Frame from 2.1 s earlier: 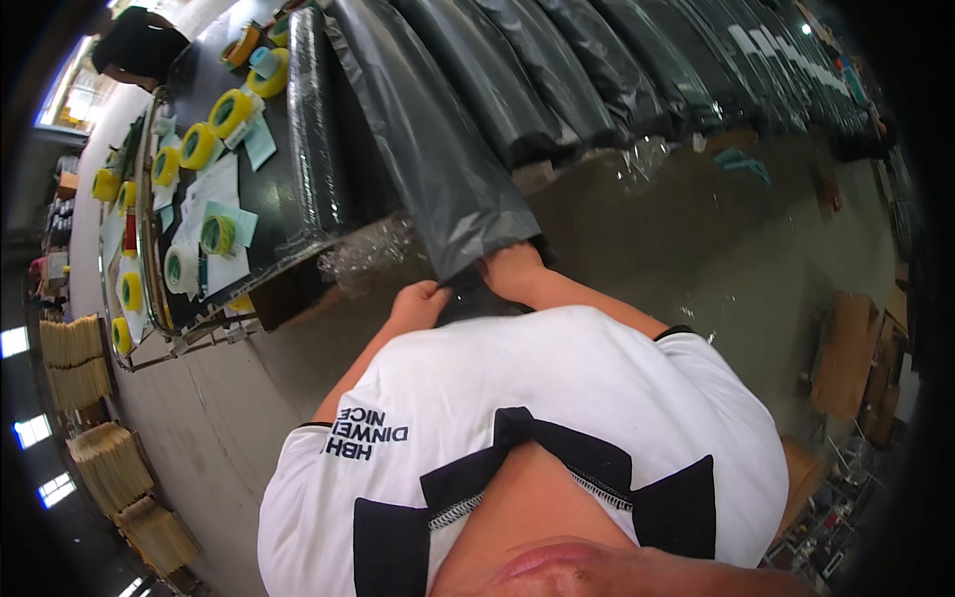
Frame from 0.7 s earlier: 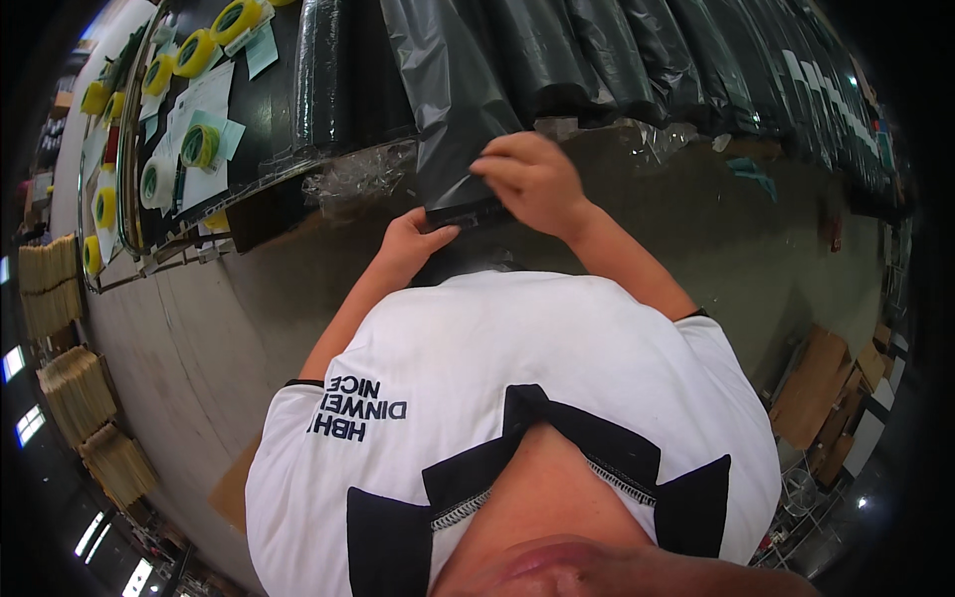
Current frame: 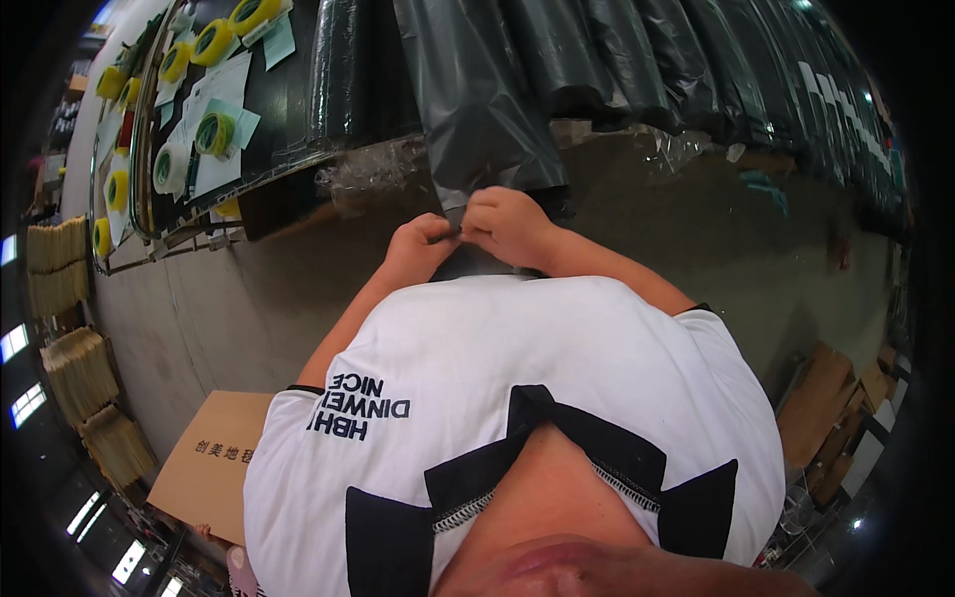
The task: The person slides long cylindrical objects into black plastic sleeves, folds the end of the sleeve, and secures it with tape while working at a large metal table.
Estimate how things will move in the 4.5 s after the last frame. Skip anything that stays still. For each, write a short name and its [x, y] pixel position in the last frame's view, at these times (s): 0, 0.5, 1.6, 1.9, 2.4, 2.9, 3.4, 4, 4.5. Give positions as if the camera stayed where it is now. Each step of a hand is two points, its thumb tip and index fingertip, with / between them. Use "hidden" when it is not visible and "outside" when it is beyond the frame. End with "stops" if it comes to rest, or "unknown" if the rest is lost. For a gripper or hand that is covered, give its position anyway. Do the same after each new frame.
long roll in a dark plastic sleeve: [470, 82] [462, 79] [437, 3] outside [438, 6] outside outside outside outside
glossy black film-wrapped roll: [334, 67] [334, 67] [334, 67] [334, 67] [334, 67] [334, 67] [336, 13] outside [865, 192]
left hand: [455, 242]/[455, 238] [413, 185]/[442, 148] [417, 129]/[423, 128] [400, 125]/[414, 133] [423, 125]/[429, 140] [440, 122]/[444, 106] [367, 41]/[333, 42] outside [747, 103]/[756, 78]
right hand: [468, 236]/[474, 233] [611, 278]/[614, 250] [527, 115]/[515, 105] [513, 108]/[523, 119] [506, 95]/[518, 110] [442, 97]/[482, 38] [468, 85]/[502, 30] outside [825, 265]/[813, 205]

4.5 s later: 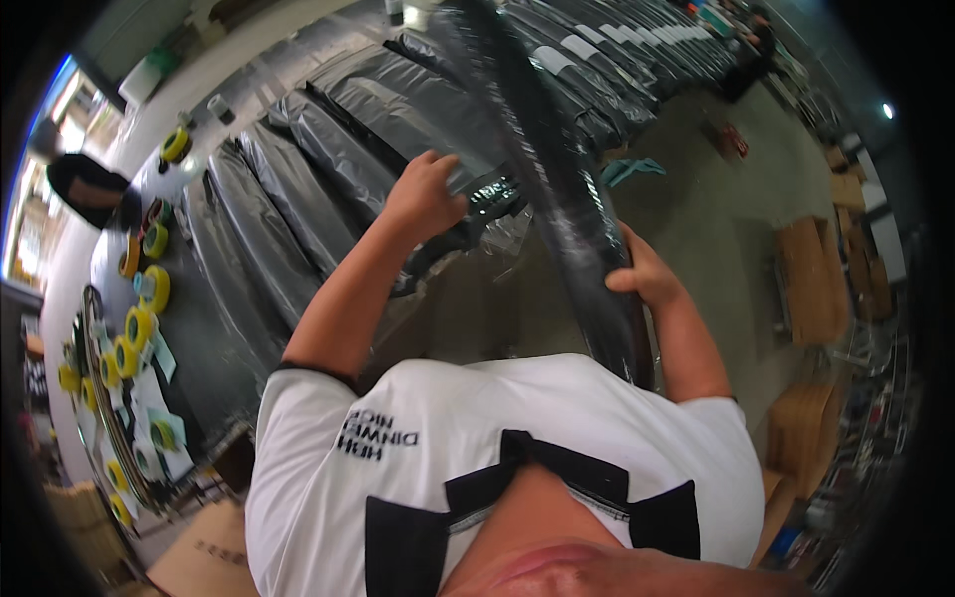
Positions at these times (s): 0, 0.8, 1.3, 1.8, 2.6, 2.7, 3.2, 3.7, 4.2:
glossy black film-wrapped roll: [560, 187] [596, 207] [595, 202] [569, 201] [494, 258] [495, 261] [514, 282] [527, 319] hidden
dark gray plastic sleeve: [410, 112] [413, 95] [435, 93] [447, 99] [400, 152] [405, 149] [426, 162] [430, 187] [427, 181]
left hand: [456, 195]/[452, 159] [444, 141]/[440, 145] [501, 144]/[505, 136] [503, 132]/[475, 113] [424, 189]/[420, 194] [431, 191]/[426, 195] [443, 211]/[459, 214] [470, 254]/[468, 249] [487, 269]/[483, 263]
right hand: [613, 283]/[581, 220] [660, 274]/[648, 212] [650, 263]/[621, 224] [601, 257]/[586, 213] [500, 301]/[498, 246] [496, 298]/[498, 244] [509, 305]/[516, 256] [529, 339]/[526, 300] [496, 302]/[492, 277]

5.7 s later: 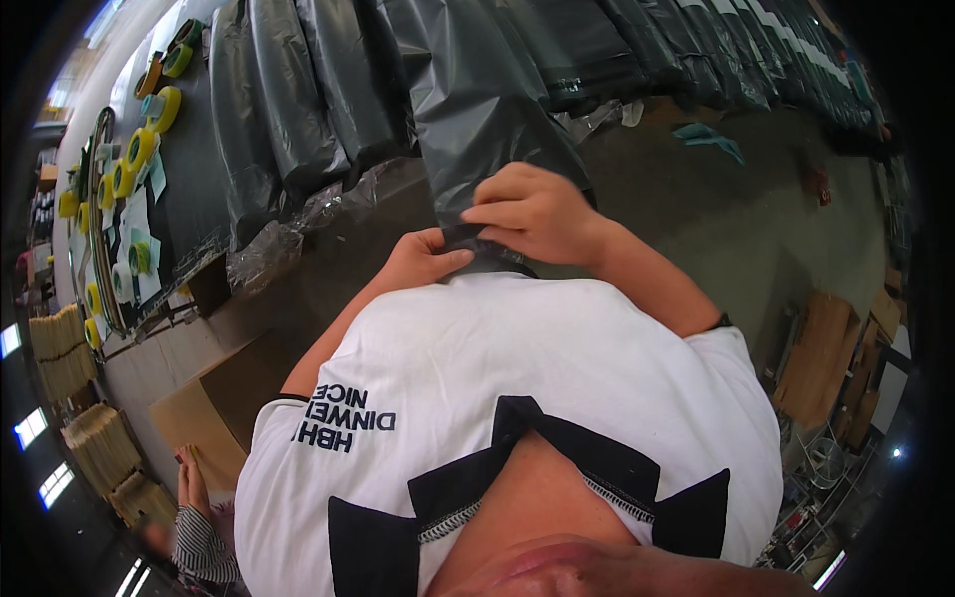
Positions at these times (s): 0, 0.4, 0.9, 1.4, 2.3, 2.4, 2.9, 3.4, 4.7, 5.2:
long roll in a dark plastic sleeve: [242, 119] [242, 119] [242, 119] [242, 119] [242, 119] [242, 119] [242, 119] [242, 119] [205, 153] [208, 164]
dark gray plastic sleeve: [470, 97] [474, 89] [474, 101] [461, 78] [451, 36] [446, 24] [442, 15] outside [398, 8] [398, 8]
left hand: [467, 252]/[467, 248] [461, 257]/[458, 250] [454, 270]/[455, 256] [434, 174]/[465, 153] [437, 180]/[456, 150] [444, 167]/[451, 143] [424, 107]/[417, 110] [459, 91]/[450, 64] [215, 260]/[210, 230] [209, 225]/[194, 217]
right hand: [496, 228]/[481, 208] [464, 248]/[458, 236] [506, 281]/[509, 274] [611, 207]/[610, 153] [556, 159]/[530, 140] [564, 126]/[538, 112] [523, 57]/[533, 71] [482, 28]/[513, 34] [211, 265]/[229, 223] [479, 48]/[528, 12]

